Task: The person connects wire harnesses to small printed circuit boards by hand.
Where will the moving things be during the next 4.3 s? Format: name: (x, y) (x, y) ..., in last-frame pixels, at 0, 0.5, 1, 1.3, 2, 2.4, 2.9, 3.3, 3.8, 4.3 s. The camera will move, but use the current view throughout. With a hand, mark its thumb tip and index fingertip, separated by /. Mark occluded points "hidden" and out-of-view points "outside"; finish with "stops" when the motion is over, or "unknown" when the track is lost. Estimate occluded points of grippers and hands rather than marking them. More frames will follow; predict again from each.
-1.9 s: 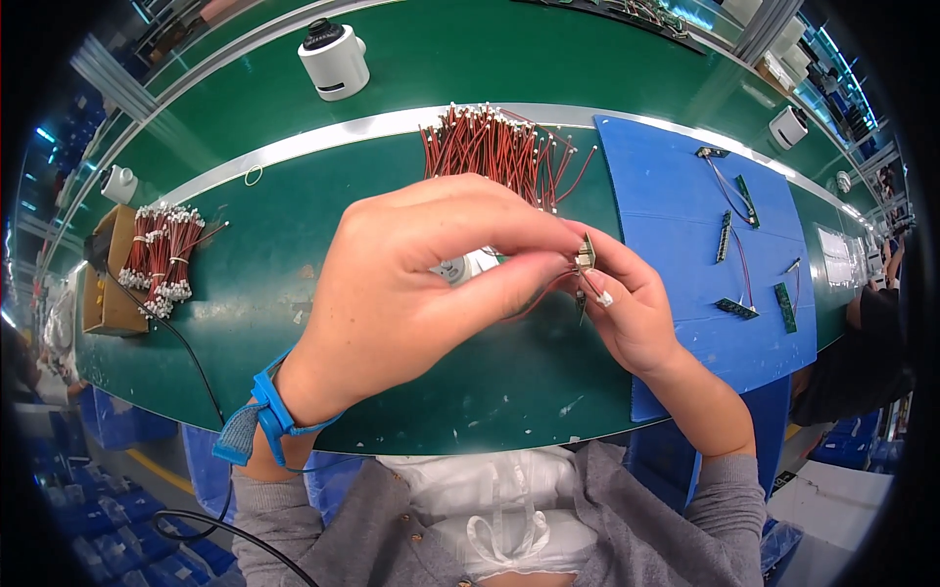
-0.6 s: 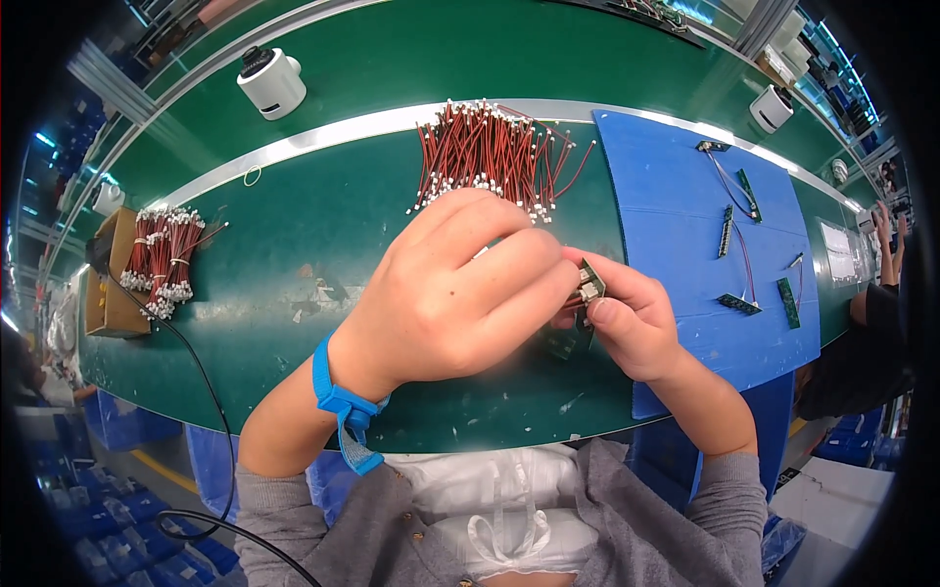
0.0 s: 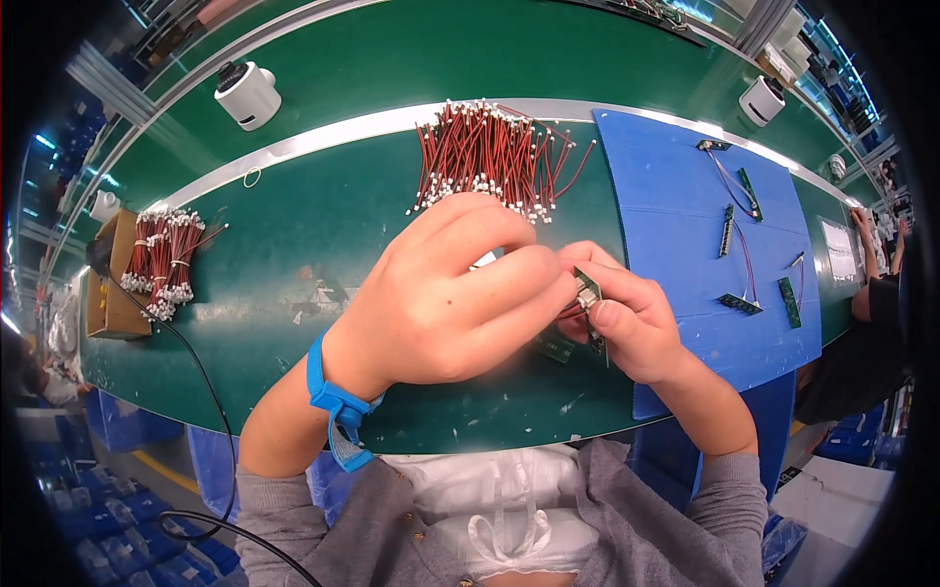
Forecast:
white round motor assembly: (483, 261) (483, 261) (483, 261) (483, 261) hidden hidden (456, 264) (290, 24) (288, 15) (236, 50)
wired pair of green circuit boards: (590, 302) (590, 298) (588, 293) (591, 296) (606, 275) (618, 260) (620, 266) outside (350, 6) (288, 30)
left hand: (521, 306)/(555, 275) (542, 289)/(556, 266) (541, 279)/(558, 259) (543, 285)/(560, 263) (546, 274)/(566, 252) (518, 279)/(545, 246) (423, 301)/(484, 193) (286, 46)/outside (293, 32)/(268, 6) (221, 58)/(189, 29)
right hand: (593, 308)/(544, 264) (588, 311)/(539, 270) (585, 292)/(540, 253) (585, 301)/(539, 266) (599, 285)/(561, 237) (616, 252)/(576, 219) (611, 270)/(577, 228) outside (363, 15)/outside (336, 130)/(308, 93)

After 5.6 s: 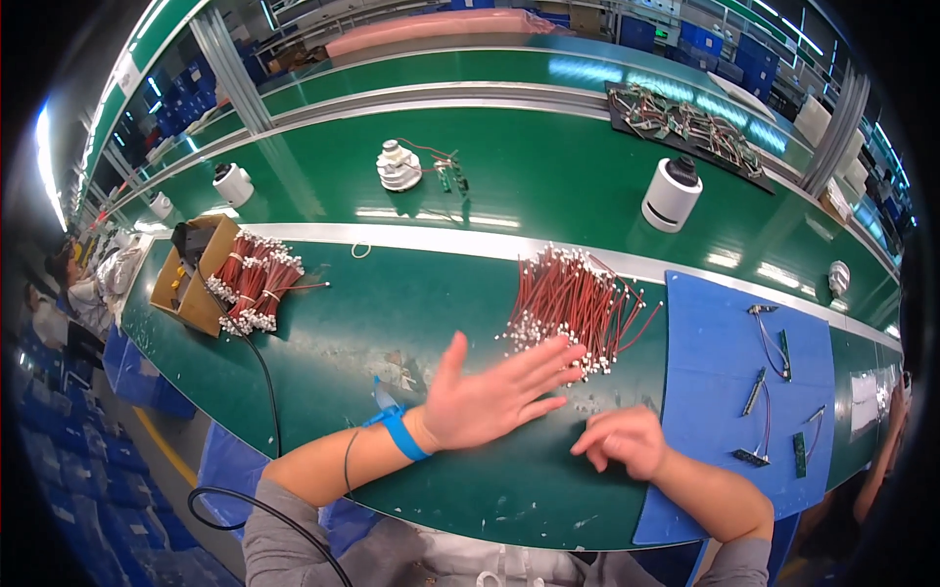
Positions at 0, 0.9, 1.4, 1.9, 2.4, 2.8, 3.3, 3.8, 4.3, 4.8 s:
left hand: (457, 338)/(566, 349) (538, 421)/(547, 424) (535, 461)/(516, 439) (527, 458)/(502, 437) (504, 471)/(478, 448) (475, 489)/(453, 464) (481, 492)/(459, 467) (487, 490)/(462, 465) (532, 477)/(505, 452) unknown
right hand: (606, 439)/(575, 449) (635, 364)/(649, 403) (622, 368)/(636, 406) (610, 378)/(625, 414) (590, 386)/(606, 424) (565, 403)/(584, 439) (572, 409)/(592, 444) (571, 410)/(594, 443) (605, 401)/(622, 429) (671, 397)/(667, 419)

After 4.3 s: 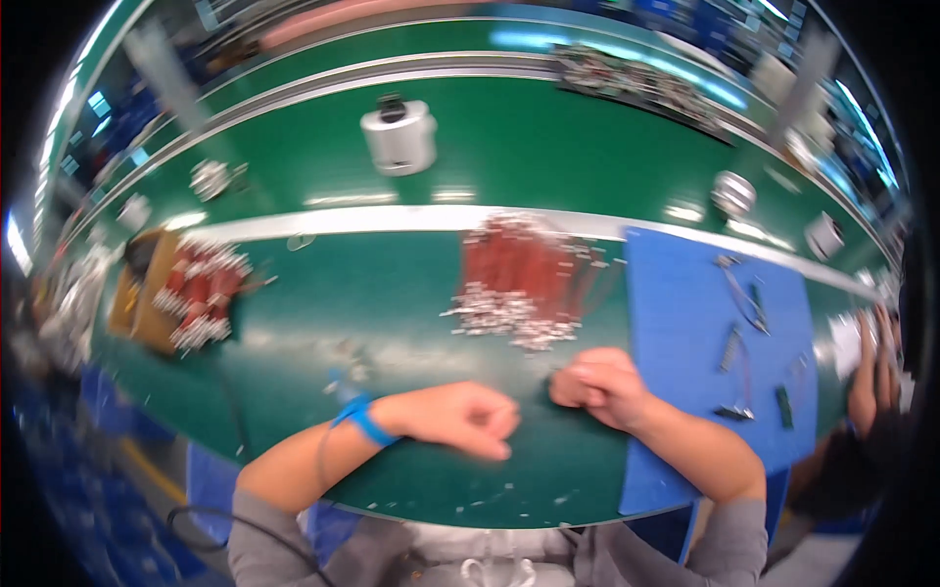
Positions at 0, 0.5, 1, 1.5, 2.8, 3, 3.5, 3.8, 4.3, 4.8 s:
white round motor assembly: (733, 192) (733, 192) (723, 187) (698, 171) (459, 462) (459, 470) (482, 443) (490, 442) stops
red wire with white connectors: (606, 288) (606, 288) (606, 288) (606, 288) hidden hidden (533, 422) (533, 425) (539, 419) (544, 420)
right hand: (578, 367)/(600, 397) (651, 357)/(650, 381) (733, 206)/(728, 164) (720, 231)/(719, 159) (585, 343)/(595, 343) (583, 337)/(595, 337) (494, 497)/(483, 493) (494, 488)/(486, 484) (479, 477)/(466, 470) (484, 477)/(476, 476)

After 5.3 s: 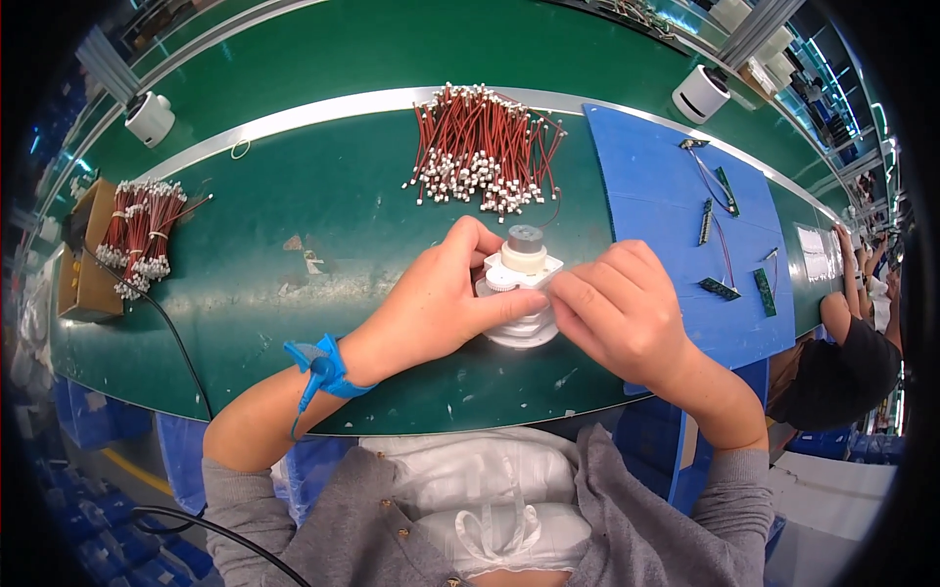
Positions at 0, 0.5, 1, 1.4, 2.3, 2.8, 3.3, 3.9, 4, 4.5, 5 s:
white round motor assembly: (520, 289) (503, 392) (462, 319) (459, 334) (438, 274) stops
wired pair of green circuit boards: (720, 289) (720, 289) (720, 289) (720, 289) (720, 289) (720, 289) (721, 305) (675, 294) (660, 295) (613, 303) (622, 300)
red wire with white connectors: (547, 292) (583, 306) (618, 321) (711, 340) (728, 301) (785, 326) (775, 318) (765, 309) (761, 306) (718, 294) hidden
left hand: (539, 302)/(498, 256) (542, 383)/(557, 301) (539, 347)/(556, 312) (579, 370)/(595, 343) (639, 350)/(658, 336) (704, 354)/(712, 347) (691, 352)/(705, 342) (681, 317)/(693, 304) (671, 319)/(682, 305) (639, 302)/(652, 293) (619, 310)/(613, 301)
right hand: (568, 302)/(570, 285) (563, 341)/(566, 328) (591, 330)/(592, 308) (640, 174)/(633, 158) (763, 268)/(764, 253) (772, 245)/(769, 228) (762, 294)/(776, 288) (729, 305)/(748, 253) (712, 309)/(736, 253) (654, 320)/(670, 253) (617, 315)/(658, 262)

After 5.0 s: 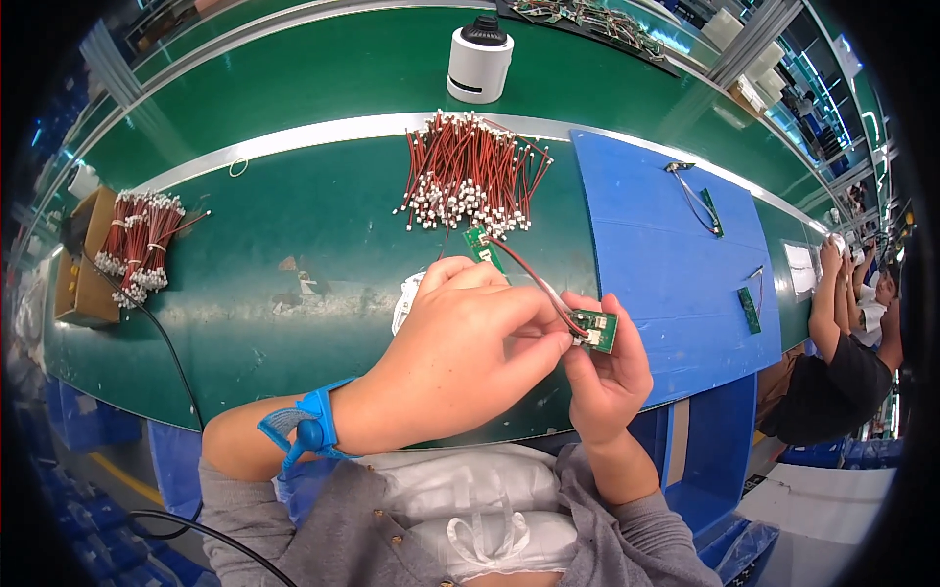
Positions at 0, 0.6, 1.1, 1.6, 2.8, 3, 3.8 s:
wired pair of green circuit boards: (590, 330) (579, 339) (561, 328) (561, 328) (576, 331) (582, 328) (583, 334)
red wire with white connectors: hidden hidden hidden hidden (496, 337) (516, 331) (541, 333)
left hand: (549, 345)/(543, 336) (502, 360)/(491, 354) (483, 352)/(482, 346) (483, 352)/(482, 344) (433, 259)/(415, 270) (488, 233)/(500, 247) (537, 298)/(572, 270)
right hand: (558, 348)/(596, 295) (516, 359)/(551, 314) (501, 359)/(526, 305) (508, 359)/(527, 309) (566, 355)/(588, 305) (574, 347)/(598, 298) (576, 352)/(602, 303)

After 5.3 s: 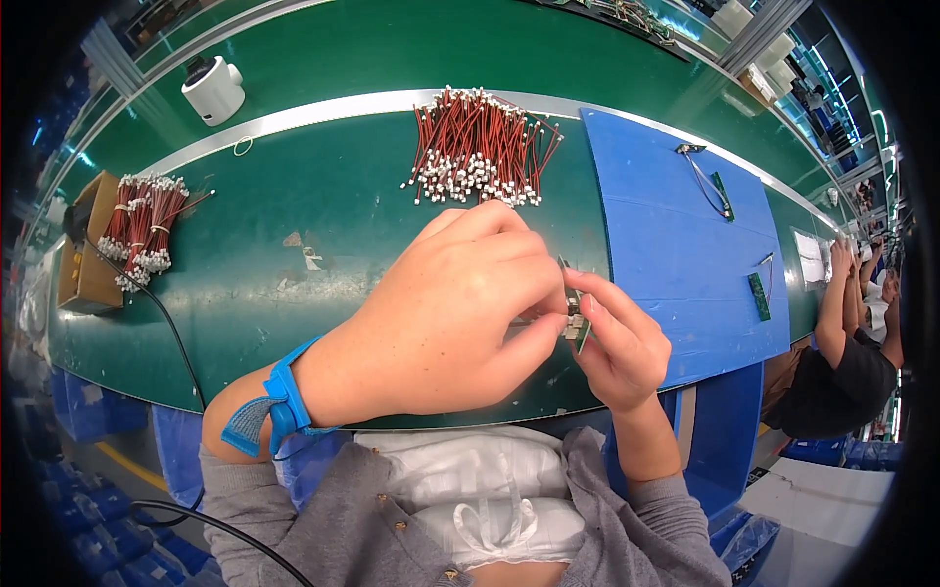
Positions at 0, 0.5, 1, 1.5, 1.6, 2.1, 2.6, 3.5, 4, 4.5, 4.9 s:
white round motor assembly: (423, 286) (423, 286) (423, 286) (423, 286) (423, 286) (423, 286) (423, 286) outside outside outside outside
wired pair of green circuit boards: (577, 318) (565, 319) (558, 325) (555, 331) (556, 331) (570, 324) (606, 285) outside outside (426, 3) (426, 3)
red wire with white connectors: hidden hidden hidden hidden hidden hidden (553, 280) outside outside outside outside
left hand: (539, 320)/(538, 312) (535, 321)/(535, 313) (529, 319)/(520, 312) (530, 321)/(524, 314) (531, 323)/(525, 316) (539, 312)/(545, 299) (469, 263)/(515, 149) outside outside (431, 9)/outside (587, 170)/(574, 85)
right hand: (564, 323)/(571, 297) (555, 323)/(558, 298) (553, 326)/(553, 296) (552, 329)/(551, 300) (553, 331)/(553, 301) (559, 332)/(570, 291) (600, 299)/(612, 243) outside (432, 5)/outside (575, 77)/(573, 44) (636, 111)/(625, 97)

